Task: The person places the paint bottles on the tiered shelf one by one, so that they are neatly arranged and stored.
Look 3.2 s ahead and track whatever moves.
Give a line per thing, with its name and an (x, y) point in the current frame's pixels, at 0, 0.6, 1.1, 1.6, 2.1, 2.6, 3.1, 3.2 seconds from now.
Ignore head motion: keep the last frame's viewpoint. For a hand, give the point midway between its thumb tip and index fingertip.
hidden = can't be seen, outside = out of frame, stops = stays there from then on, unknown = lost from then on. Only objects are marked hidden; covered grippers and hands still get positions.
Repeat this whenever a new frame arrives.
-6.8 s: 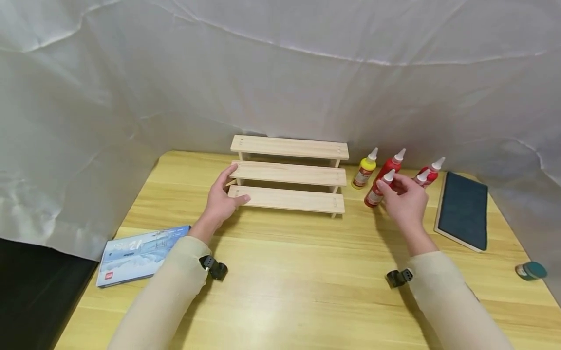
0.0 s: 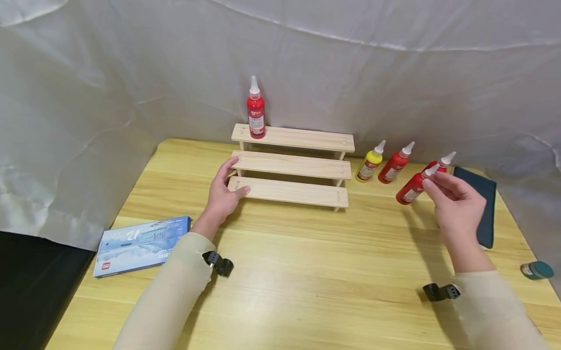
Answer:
red paint bottle: (415, 187) (415, 186) (412, 185) (414, 186) (415, 177) (410, 159) (392, 132) (386, 127)
right hand: (432, 177) (427, 171) (423, 175) (430, 172) (433, 164) (427, 145) (408, 118) (402, 112)

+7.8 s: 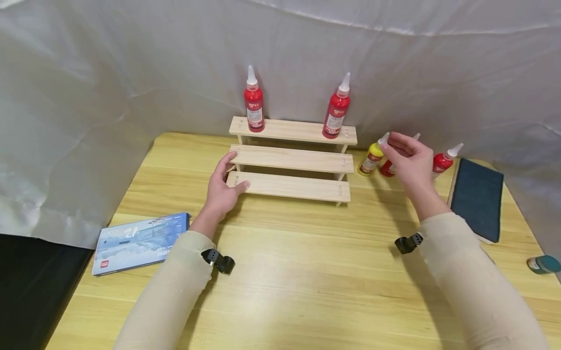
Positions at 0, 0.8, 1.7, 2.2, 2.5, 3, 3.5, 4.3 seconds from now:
yellow paint bottle: (373, 156) (372, 158) (371, 160) (380, 150) (377, 146) (360, 143) (336, 139) (293, 130)
right hand: (387, 139) (381, 140) (380, 145) (387, 136) (385, 131) (370, 125) (345, 121) (297, 116)

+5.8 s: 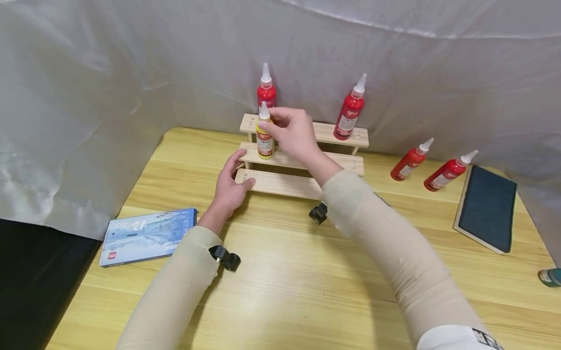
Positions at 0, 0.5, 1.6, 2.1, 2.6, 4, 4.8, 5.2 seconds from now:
orange-red paint bottle: (410, 161) (410, 161) (410, 161) (410, 161) (410, 161) (406, 163) (404, 155) (392, 147)
right hand: (261, 118) (260, 118) (315, 153) (370, 162) (427, 155) (416, 151) (421, 140) (407, 132)

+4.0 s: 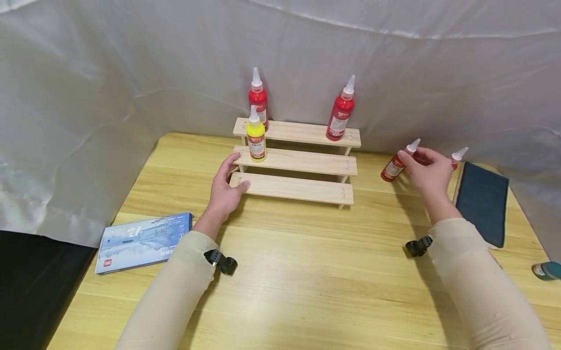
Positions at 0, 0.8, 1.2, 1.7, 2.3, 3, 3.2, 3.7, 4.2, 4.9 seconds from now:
orange-red paint bottle: (398, 162) (395, 154) (383, 147) (358, 146) (340, 147) stops
right hand: (407, 150) (411, 139) (396, 132) (368, 128) (345, 130) (343, 131) (343, 131) (351, 137) (387, 159) (459, 165)

